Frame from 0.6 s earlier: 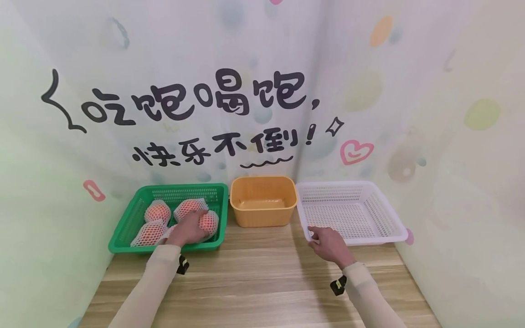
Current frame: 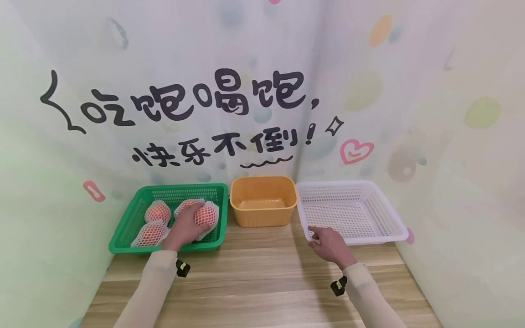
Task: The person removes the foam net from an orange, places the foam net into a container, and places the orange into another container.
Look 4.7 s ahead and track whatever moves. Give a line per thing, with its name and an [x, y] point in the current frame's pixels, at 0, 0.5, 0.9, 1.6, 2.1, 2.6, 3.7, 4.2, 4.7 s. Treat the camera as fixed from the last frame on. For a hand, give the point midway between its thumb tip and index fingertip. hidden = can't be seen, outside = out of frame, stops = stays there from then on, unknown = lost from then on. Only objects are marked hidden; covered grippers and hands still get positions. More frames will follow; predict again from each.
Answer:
orange: [206, 215] [213, 214] [224, 217] [245, 227] [259, 242] [263, 254] [262, 266] stops
white foam net: [208, 216] [214, 215] [225, 218] [246, 228] [260, 242] [264, 253] [262, 265] stops
left hand: [206, 213] [214, 212] [224, 215] [243, 225] [257, 239] [262, 251] [263, 259] stops
right hand: [307, 235] [307, 235] [307, 235] [289, 230] [271, 238] [266, 248] [264, 259] stops

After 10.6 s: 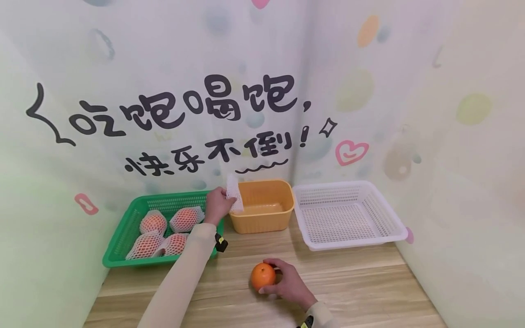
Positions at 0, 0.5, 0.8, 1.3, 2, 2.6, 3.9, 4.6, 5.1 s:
orange: [263, 276] [263, 276] [263, 276] [263, 276] [272, 262] [292, 236] [313, 204] [312, 202] [308, 207]
white foam net: [235, 193] [234, 196] [237, 198] [243, 205] stops
left hand: [231, 197] [233, 199] [233, 199] [235, 198] [246, 211] [265, 227] [310, 246] stops
right hand: [260, 275] [260, 274] [260, 274] [260, 273] [269, 260] [289, 234] [313, 200] [311, 199] [307, 205]

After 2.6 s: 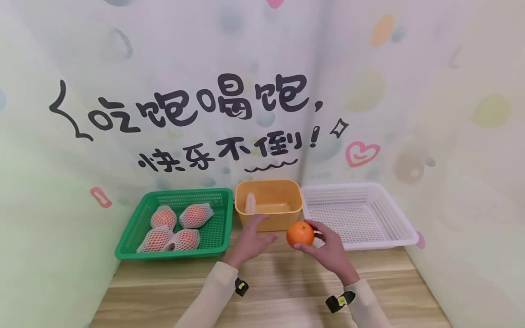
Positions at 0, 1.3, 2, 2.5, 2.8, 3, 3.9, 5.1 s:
orange: [300, 235] [322, 204] [320, 203] [316, 207] stops
left hand: [273, 226] [318, 246] [320, 246] [319, 247] [319, 247] [319, 247] [319, 246] [314, 244]
right hand: [298, 233] [321, 201] [319, 200] [315, 206] [315, 206] [315, 207] [317, 198] [320, 209]

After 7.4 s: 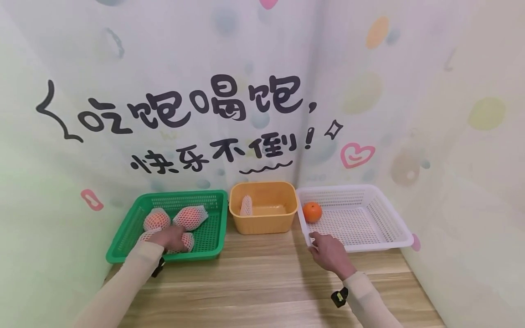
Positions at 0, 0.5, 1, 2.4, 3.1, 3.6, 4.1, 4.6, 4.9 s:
orange: [183, 241] [184, 242] [185, 240] [212, 221] [236, 226] [257, 236] [263, 246] [264, 257] [264, 261]
white foam net: [185, 241] [186, 242] [186, 239] [214, 223] [237, 227] [256, 238] [263, 249] [264, 259] [264, 261]
left hand: [187, 240] [186, 240] [186, 239] [214, 217] [236, 223] [255, 235] [260, 246] [263, 254] [263, 255]
right hand: [307, 242] [308, 242] [308, 243] [308, 243] [300, 235] [271, 234] [266, 244] [267, 254] [269, 255]

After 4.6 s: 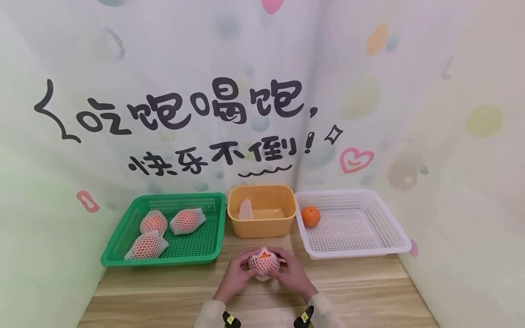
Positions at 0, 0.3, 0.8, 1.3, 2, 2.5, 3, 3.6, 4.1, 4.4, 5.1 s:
orange: [263, 261] [263, 265] [264, 268] [266, 267] [266, 268] [263, 270] [264, 268] [264, 271] stops

